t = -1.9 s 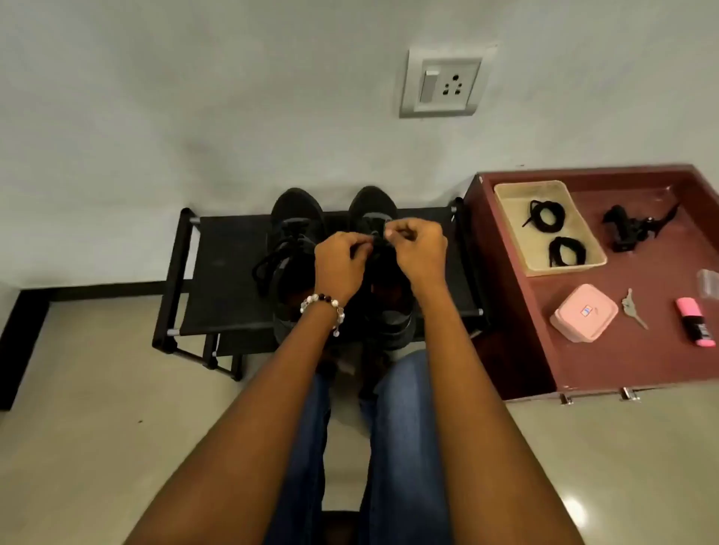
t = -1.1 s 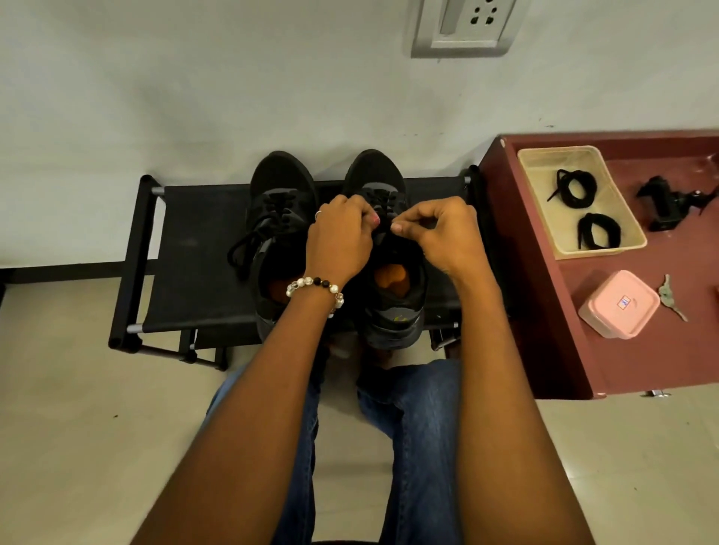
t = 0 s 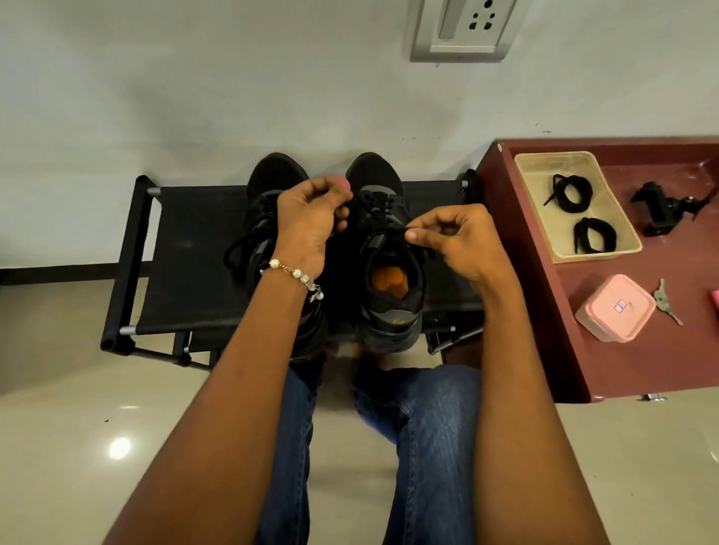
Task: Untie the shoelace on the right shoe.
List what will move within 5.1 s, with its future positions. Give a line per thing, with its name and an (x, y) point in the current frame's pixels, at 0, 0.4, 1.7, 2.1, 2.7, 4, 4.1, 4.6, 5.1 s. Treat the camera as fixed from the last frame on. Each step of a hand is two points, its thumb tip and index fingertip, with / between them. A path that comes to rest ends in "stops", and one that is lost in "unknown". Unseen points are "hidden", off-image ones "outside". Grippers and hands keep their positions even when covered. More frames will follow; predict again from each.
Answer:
black shoelace: (382, 222) (401, 227) (398, 227) (392, 219) (436, 223) (396, 221) (397, 221) (399, 223) (393, 220)
left hand: (348, 192)/(349, 184) (400, 233)/(387, 200) (398, 247)/(387, 217) (397, 247)/(385, 217) (392, 247)/(382, 215) (387, 217)/(379, 224) (384, 214)/(375, 224) (389, 226)/(389, 221) (373, 198)/(377, 200)
right hand: (404, 240)/(407, 229) (435, 204)/(427, 217) (408, 240)/(409, 232) (410, 223)/(402, 204) (546, 211)/(543, 197) (391, 258)/(407, 233) (390, 255)/(405, 228) (408, 219)/(407, 227) (446, 192)/(469, 190)

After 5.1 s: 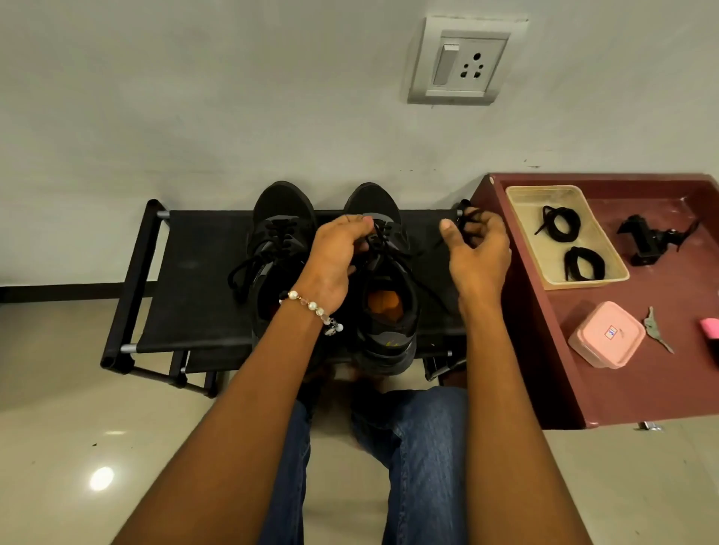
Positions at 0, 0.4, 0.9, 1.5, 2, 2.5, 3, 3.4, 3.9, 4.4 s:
black shoelace: (391, 245) (359, 224) (378, 240) (386, 244) (385, 237) (383, 236) (387, 239) (375, 235) (388, 236) (366, 236)
left hand: (372, 224)/(376, 226) (323, 198)/(298, 152) (360, 239)/(355, 210) (386, 271)/(378, 237) (372, 254)/(386, 234) (368, 225)/(366, 229) (388, 252)/(382, 243) (348, 207)/(354, 209) (392, 251)/(390, 240) (340, 197)/(337, 202)
right hand: (441, 220)/(463, 219) (387, 257)/(389, 241) (386, 249)/(392, 253) (380, 274)/(404, 236) (402, 264)/(427, 246) (397, 273)/(425, 247) (401, 267)/(434, 255) (400, 265)/(418, 277) (402, 264)/(412, 271) (402, 265)/(414, 272)

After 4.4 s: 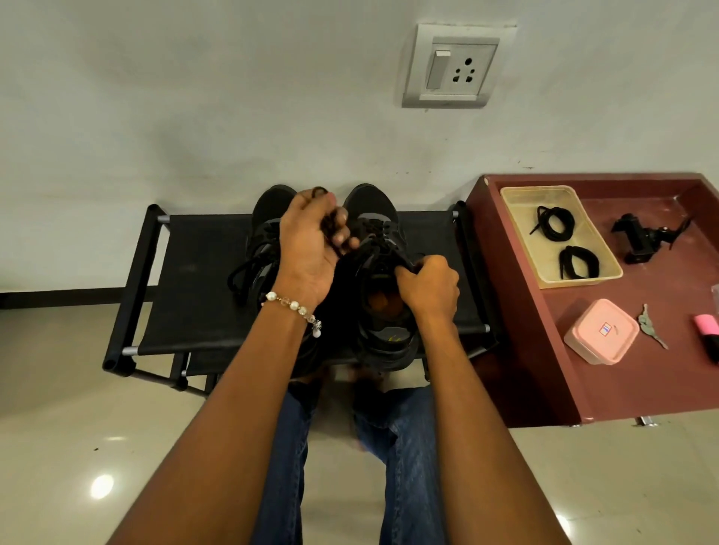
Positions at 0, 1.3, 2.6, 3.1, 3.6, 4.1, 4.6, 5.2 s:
black shoelace: (362, 237) (375, 239) (401, 248) (376, 244) (403, 253) (389, 247) (386, 237) (387, 238)
left hand: (336, 199)/(333, 204) (377, 271)/(354, 271) (372, 279)/(360, 286) (370, 279)/(362, 289) (369, 280)/(362, 290) (369, 279)/(361, 287) (381, 233)/(371, 227) (388, 247)/(379, 235)
right hand: (399, 265)/(410, 273) (385, 256)/(383, 245) (449, 230)/(448, 216) (378, 263)/(383, 259) (446, 218)/(450, 219) (417, 228)/(410, 232) (380, 277)/(399, 263) (402, 266)/(407, 281)

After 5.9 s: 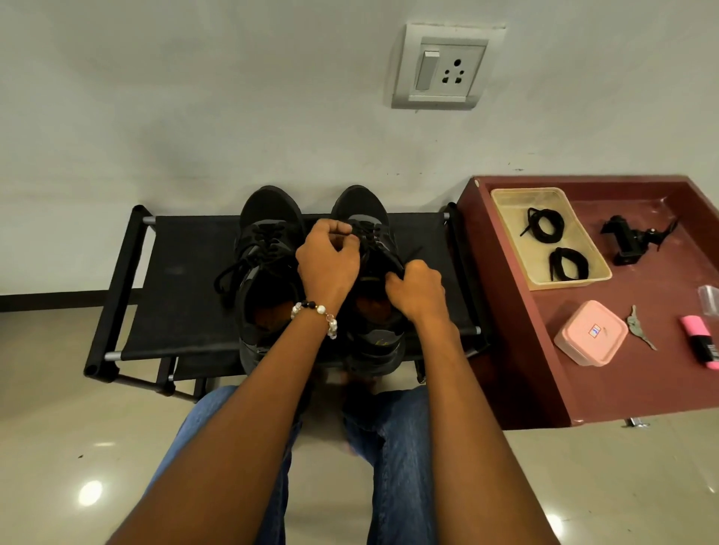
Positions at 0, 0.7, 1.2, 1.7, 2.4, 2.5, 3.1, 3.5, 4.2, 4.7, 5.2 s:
left hand: (354, 235)/(351, 227) (339, 221)/(349, 224) (374, 249)/(373, 241) (332, 195)/(343, 202) (354, 226)/(355, 230) (337, 210)/(349, 213) (375, 242)/(367, 235) (339, 226)/(346, 234) (361, 277)/(342, 272) (359, 272)/(336, 264) (358, 273)/(337, 264)
right hand: (389, 271)/(399, 282) (387, 270)/(398, 278) (386, 268)/(398, 277) (389, 271)/(400, 279) (389, 270)/(400, 277) (389, 270)/(400, 278) (387, 270)/(399, 279) (390, 273)/(399, 279) (374, 254)/(370, 235) (397, 237)/(394, 237) (373, 246)/(374, 253)

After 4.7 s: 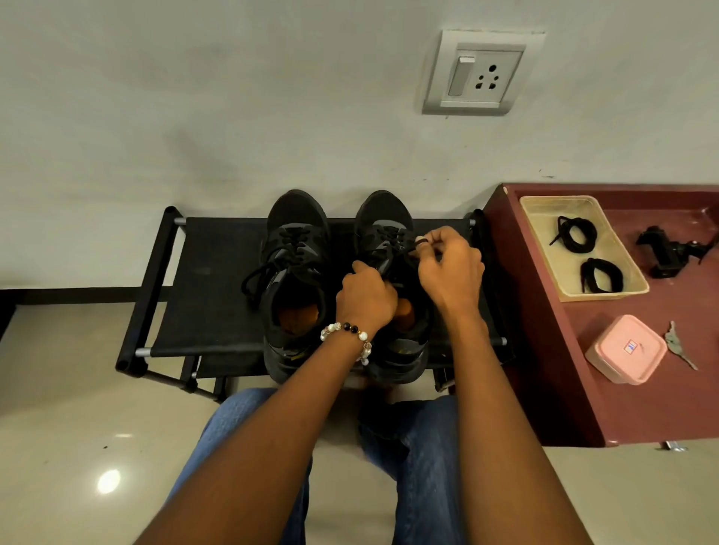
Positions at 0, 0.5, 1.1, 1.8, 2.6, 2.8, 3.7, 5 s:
black shoelace: (402, 245) (388, 243) (389, 246) (413, 241) (417, 240) (414, 249) (399, 244) (393, 241)
left hand: (384, 278)/(361, 270) (383, 279)/(361, 270) (386, 279)/(360, 268) (380, 281)/(363, 274) (381, 281)/(364, 273) (381, 281)/(363, 272) (394, 249)/(378, 263) (377, 233)/(376, 238)
right hand: (423, 244)/(421, 244) (400, 252)/(400, 260) (390, 260)/(388, 248) (439, 229)/(433, 230) (446, 225)/(442, 220) (437, 227)/(438, 222) (422, 242)/(425, 242) (416, 274)/(420, 282)

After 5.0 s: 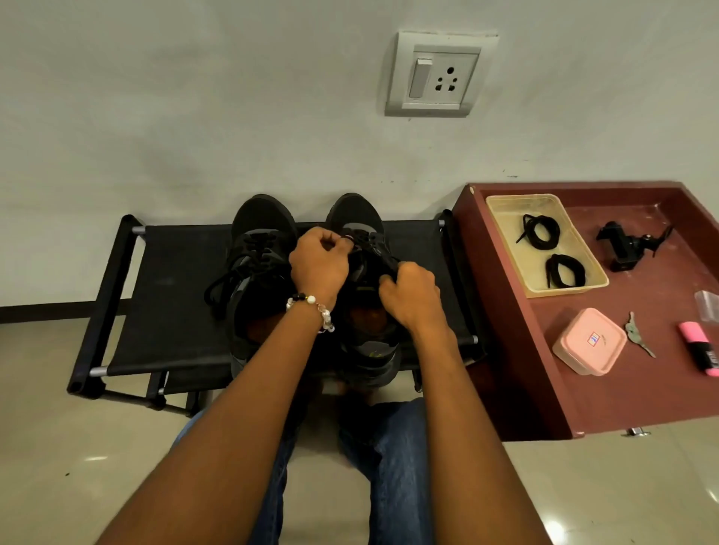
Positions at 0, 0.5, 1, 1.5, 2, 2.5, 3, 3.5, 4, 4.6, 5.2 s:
black shoelace: (362, 244) (371, 240) (352, 242) (370, 243) (353, 238) (372, 244) (344, 239) (372, 244) (347, 242) (360, 243) (370, 242)
left hand: (345, 235)/(344, 241) (368, 249)/(367, 247) (334, 222)/(333, 220) (372, 247)/(374, 246) (340, 216)/(343, 217) (374, 246)/(371, 248) (314, 199)/(317, 205) (369, 246)/(368, 251) (317, 229)/(323, 235) (354, 282)/(341, 286) (345, 275)/(335, 282)
right hand: (386, 276)/(390, 284) (382, 273)/(392, 281) (385, 274)/(392, 285) (385, 271)/(395, 282) (385, 272)/(393, 283) (384, 270)/(393, 282) (387, 272)/(393, 283) (384, 270)/(394, 281) (386, 273)/(395, 285) (376, 259)/(364, 240) (390, 238)/(390, 243)

